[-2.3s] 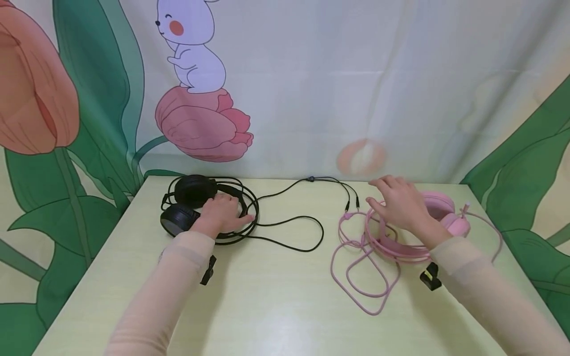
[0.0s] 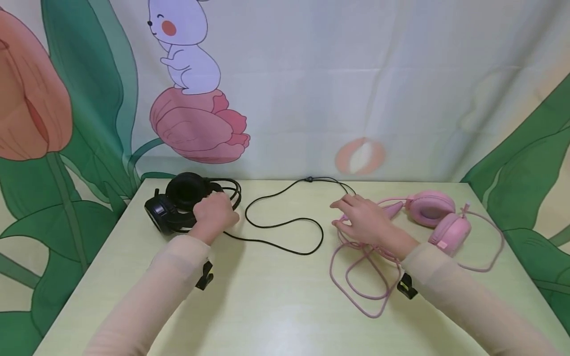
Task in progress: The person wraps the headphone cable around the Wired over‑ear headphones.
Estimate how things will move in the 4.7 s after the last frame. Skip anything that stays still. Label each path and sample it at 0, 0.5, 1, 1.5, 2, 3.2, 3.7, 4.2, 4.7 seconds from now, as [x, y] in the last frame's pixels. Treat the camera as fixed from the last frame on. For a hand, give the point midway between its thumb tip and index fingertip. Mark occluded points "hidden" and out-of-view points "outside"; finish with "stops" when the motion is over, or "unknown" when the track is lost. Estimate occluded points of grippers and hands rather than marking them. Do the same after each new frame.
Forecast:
black wired over-ear headphones: [184, 204] [174, 196] [165, 195] [175, 192] [178, 191] [199, 174] [212, 181] [228, 186] [240, 186]
left hand: [229, 208] [217, 198] [194, 182] [181, 168] [176, 166] [175, 149] [182, 158] [190, 167] [197, 167]

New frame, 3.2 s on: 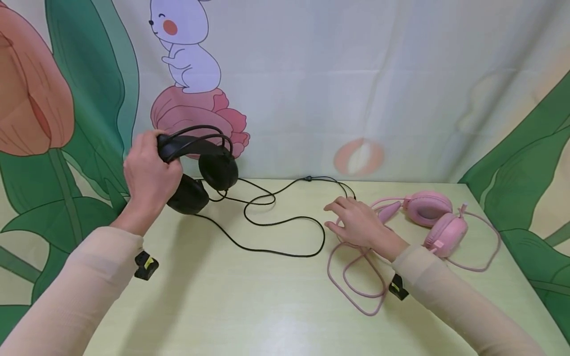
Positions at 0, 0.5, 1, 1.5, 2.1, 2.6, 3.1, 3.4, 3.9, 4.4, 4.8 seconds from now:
black wired over-ear headphones: [199, 172] [212, 179] [227, 184] [239, 184] [247, 179] [251, 179] [260, 178] [258, 176] [252, 173] [250, 180] [256, 186]
left hand: [176, 147] [182, 156] [190, 165] [197, 165] [191, 167] [193, 176] [204, 180] [205, 181] [201, 180] [202, 184] [210, 185]
right hand: [315, 212] [315, 211] [310, 209] [304, 206] [308, 206] [315, 194] [311, 194] [305, 204] [305, 213] [305, 207] [303, 205]

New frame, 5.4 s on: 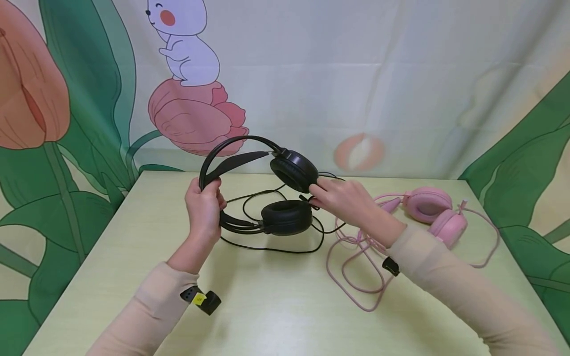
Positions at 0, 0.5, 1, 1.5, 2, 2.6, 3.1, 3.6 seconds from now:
black wired over-ear headphones: [265, 189] [269, 196] [268, 196] [274, 203] [281, 209] [290, 220] [292, 224] [289, 233]
left hand: [218, 182] [225, 184] [225, 185] [234, 184] [243, 186] [248, 191] [246, 193] [240, 201]
right hand: [305, 195] [298, 204] [296, 205] [298, 204] [298, 196] [301, 193] [305, 189] [304, 189]

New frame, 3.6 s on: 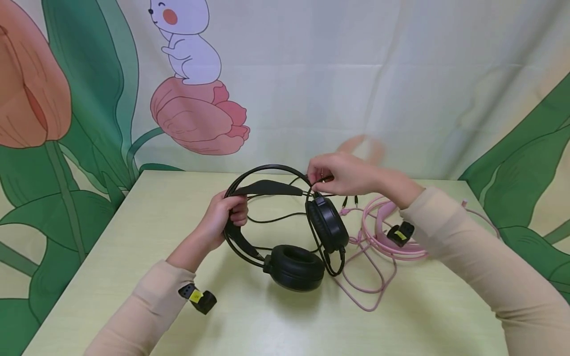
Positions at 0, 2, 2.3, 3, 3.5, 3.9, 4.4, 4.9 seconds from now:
black wired over-ear headphones: [290, 230] [299, 169] [290, 156] [267, 160] [264, 165] [256, 170] [247, 176] [252, 179]
left hand: [242, 199] [243, 178] [236, 172] [223, 174] [221, 175] [214, 178] stops
right hand: [305, 186] [291, 202] [286, 217] [282, 230] [282, 230] [289, 229] [302, 202] [315, 175]

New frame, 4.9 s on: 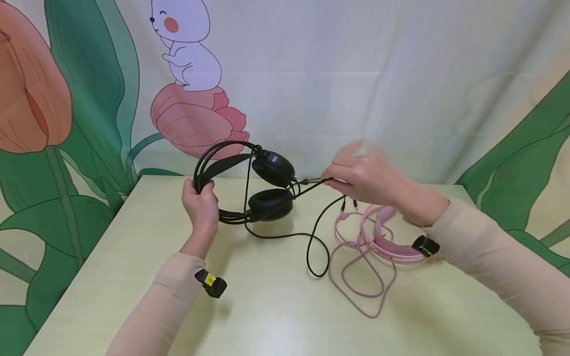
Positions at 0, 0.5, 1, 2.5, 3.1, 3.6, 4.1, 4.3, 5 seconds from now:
black wired over-ear headphones: [251, 184] [260, 189] [270, 193] [293, 208] [294, 192] [300, 180] [303, 163] [299, 160] [288, 167]
left hand: [211, 182] [220, 184] [231, 182] [244, 188] [244, 181] [247, 179] [248, 173] [247, 174] [239, 178]
right hand: [314, 180] [329, 161] [340, 141] [338, 135] [324, 162] unknown

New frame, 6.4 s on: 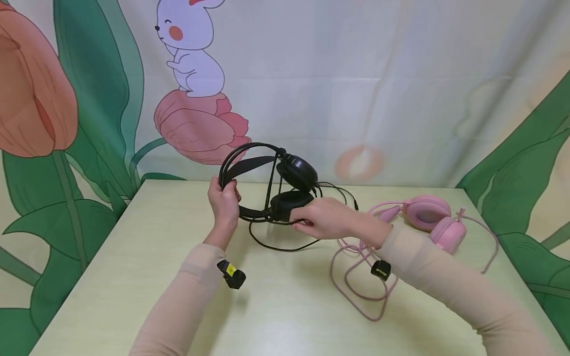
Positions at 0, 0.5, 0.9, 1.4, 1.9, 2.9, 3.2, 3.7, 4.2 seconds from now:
black wired over-ear headphones: [274, 185] [264, 192] [261, 192] [258, 195] [267, 207] [287, 223] [288, 224] [288, 229] [297, 233]
left hand: [233, 182] [226, 185] [223, 183] [222, 184] [232, 188] [242, 201] [243, 203] [245, 205] [248, 207]
right hand: [288, 222] [300, 206] [315, 195] [327, 171] [343, 148] [348, 146] [346, 144] [344, 148] [337, 156]

